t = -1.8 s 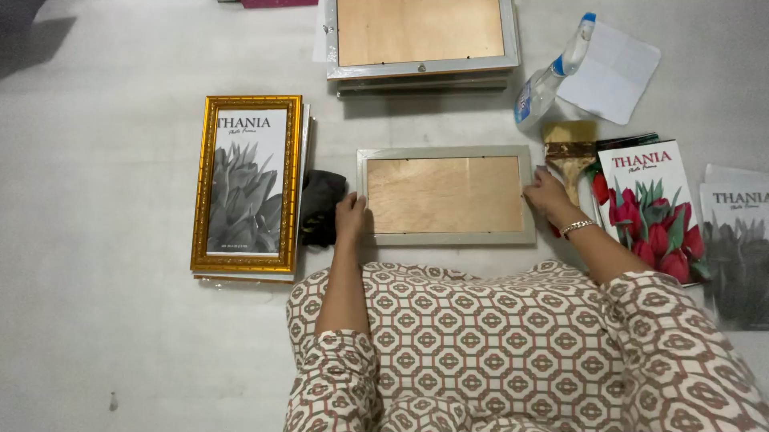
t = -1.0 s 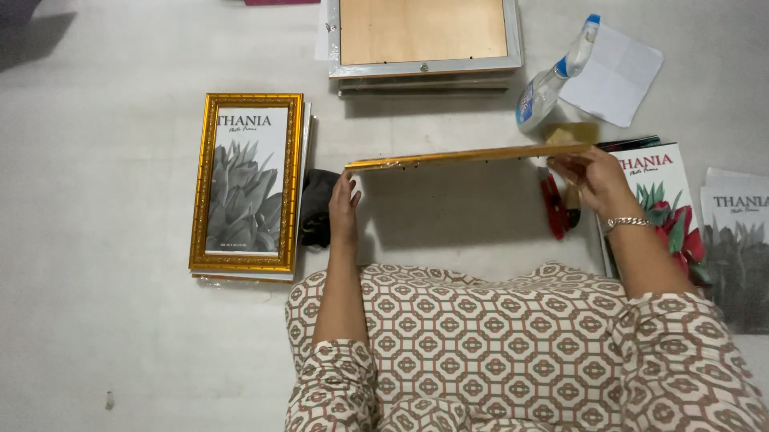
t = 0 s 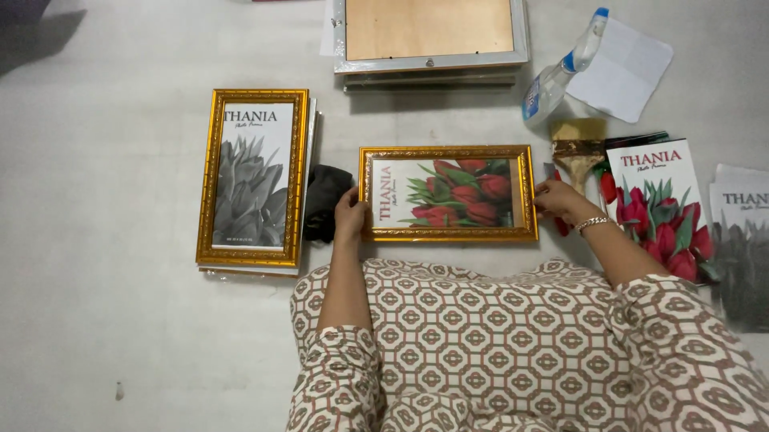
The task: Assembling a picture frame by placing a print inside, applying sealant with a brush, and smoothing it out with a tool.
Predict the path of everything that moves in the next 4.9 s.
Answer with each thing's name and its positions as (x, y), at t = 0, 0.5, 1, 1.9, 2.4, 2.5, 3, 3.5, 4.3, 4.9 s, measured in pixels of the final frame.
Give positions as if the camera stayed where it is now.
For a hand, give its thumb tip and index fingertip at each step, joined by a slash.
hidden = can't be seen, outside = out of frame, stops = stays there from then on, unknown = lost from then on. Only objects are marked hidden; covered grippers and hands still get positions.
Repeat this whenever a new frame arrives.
wide wooden paintbrush: (578, 154) (581, 154) (598, 154) (552, 143) (548, 138) (547, 143) (487, 203) (387, 200) (388, 160) (522, 184)
left hand: (367, 204)/(356, 187) (368, 196)/(356, 190) (368, 198)/(358, 195) (401, 241)/(379, 183) (403, 242)/(379, 183) (402, 244)/(382, 182) (386, 197)/(354, 182) (337, 178)/(359, 183) stops
right hand: (531, 201)/(535, 191) (571, 192)/(597, 178) (597, 143)/(622, 129) (531, 143)/(537, 146) (531, 139)/(536, 124) (538, 157)/(538, 140) (493, 214)/(482, 208) (394, 207)/(396, 199) (411, 168)/(397, 155) (529, 195)/(521, 188)

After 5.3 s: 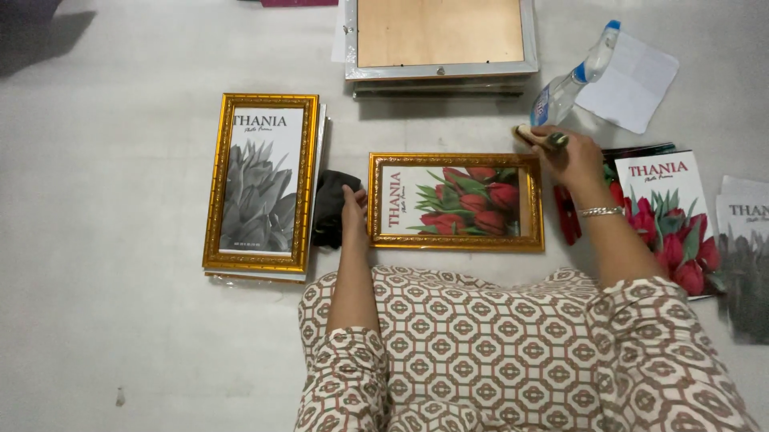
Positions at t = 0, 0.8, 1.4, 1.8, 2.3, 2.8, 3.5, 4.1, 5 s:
wide wooden paintbrush: (540, 138) (459, 188) (435, 176) (449, 149) (408, 189) (397, 202) (447, 157) (442, 175) (455, 197)
right hand: (531, 151)/(537, 139) (447, 196)/(456, 182) (432, 186)/(433, 165) (445, 157)/(451, 144) (404, 195)/(407, 186) (393, 217)/(400, 210) (437, 160)/(449, 153) (430, 176)/(441, 167) (440, 201)/(455, 188)

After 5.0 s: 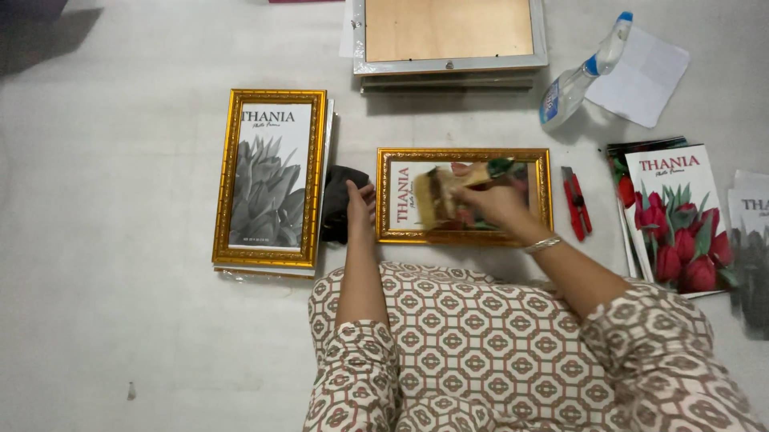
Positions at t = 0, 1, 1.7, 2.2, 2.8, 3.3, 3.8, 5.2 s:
wide wooden paintbrush: (455, 190) (420, 211) (583, 176) (521, 189) (464, 204) (434, 216) (432, 171) (382, 160)
right hand: (441, 194)/(456, 181) (416, 221)/(421, 205) (579, 179)/(584, 167) (524, 189)/(530, 187) (474, 205)/(475, 200) (439, 218)/(440, 211) (423, 168)/(437, 172) (372, 158)/(389, 163)

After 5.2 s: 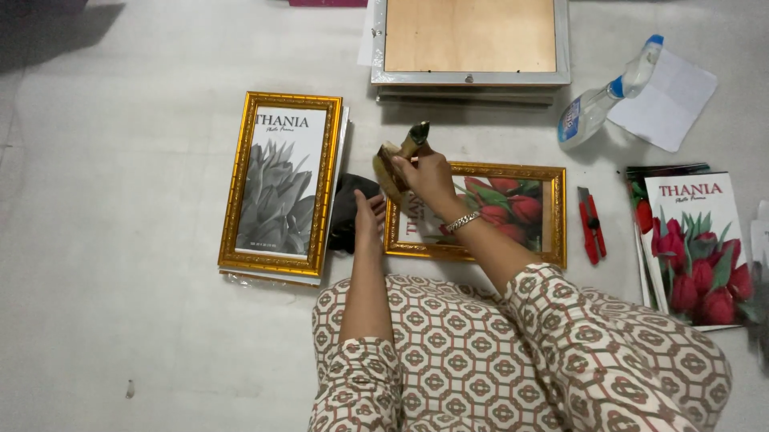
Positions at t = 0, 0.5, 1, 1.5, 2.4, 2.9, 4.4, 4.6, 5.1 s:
wide wooden paintbrush: (400, 162) (521, 166) (681, 152) (640, 175) (605, 168) (606, 174) stops
clear spray bottle with blue nozzle: (598, 103) (598, 103) (598, 103) (598, 103) (598, 103) (593, 100) (553, 228) (559, 229) (596, 120)
left hand: (357, 188)/(383, 194) (358, 186)/(384, 193) (357, 191)/(381, 194) (355, 189)/(380, 193) (371, 187)/(376, 192) (374, 187)/(378, 193) (379, 187)/(380, 190) (378, 186)/(377, 191) (375, 193)/(384, 196)
right hand: (391, 159)/(407, 165) (519, 161)/(529, 167) (652, 165)/(659, 156) (630, 201)/(602, 185) (594, 202)/(590, 191) (586, 93)/(622, 86) (503, 212)/(517, 198) (506, 198)/(522, 187) (609, 96)/(627, 88)

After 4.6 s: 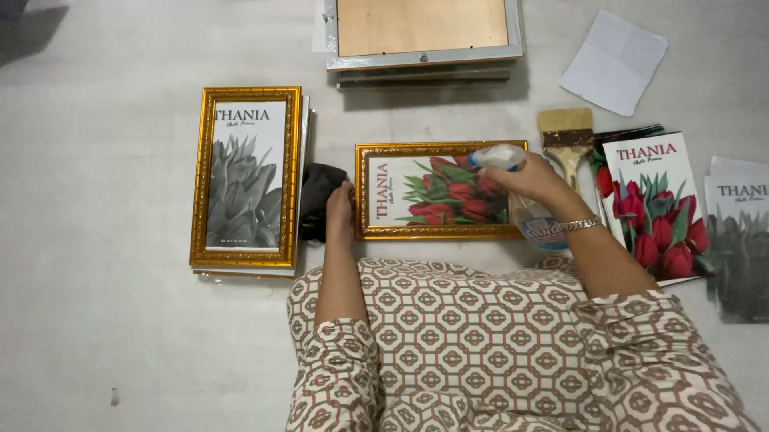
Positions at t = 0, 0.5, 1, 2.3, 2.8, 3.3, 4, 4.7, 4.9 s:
clear spray bottle with blue nozzle: (527, 204) (558, 91) (547, 93) stops
black cloth: (317, 200) (317, 200) (317, 200) (444, 217) (394, 199) (517, 214) (523, 187) (466, 176) (529, 176)
left hand: (350, 176)/(352, 181) (348, 184)/(359, 186) (362, 180)/(359, 182) (373, 201)/(366, 187) (361, 189)/(348, 181) (362, 188)/(344, 176) stops
right hand: (475, 178)/(492, 166) (569, 67)/(586, 57) (554, 122)/(558, 112) (469, 245)/(444, 216) (397, 226)/(385, 199) (514, 227)/(512, 202) (512, 196)/(518, 174) (469, 190)/(463, 165) (522, 182)/(532, 160)

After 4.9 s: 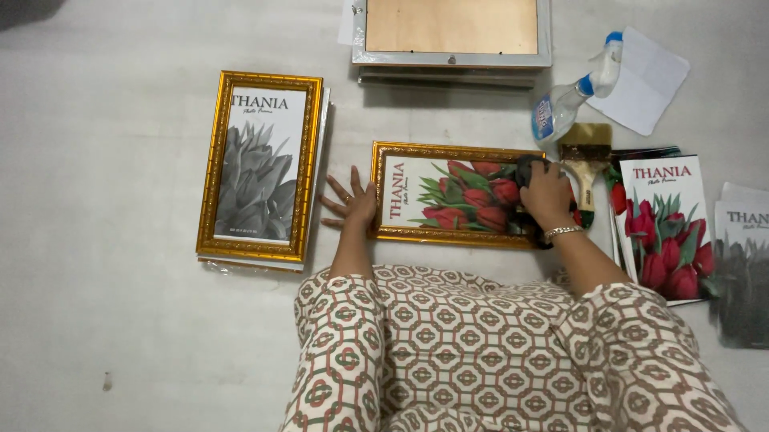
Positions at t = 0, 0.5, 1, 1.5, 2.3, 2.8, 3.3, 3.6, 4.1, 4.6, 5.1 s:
black cloth: (533, 182) (390, 163) (518, 180) (397, 192) (402, 181) (509, 214) (417, 208) (397, 217) (512, 227) (383, 219) (524, 218)
right hand: (526, 188)/(536, 167) (386, 189)/(378, 159) (509, 192)/(516, 171) (405, 213)/(391, 192) (396, 205)/(390, 175) (524, 232)/(507, 212) (426, 237)/(409, 209) (417, 240)/(392, 223) (531, 246)/(508, 231) (385, 241)/(373, 217) (546, 231)/(521, 217)

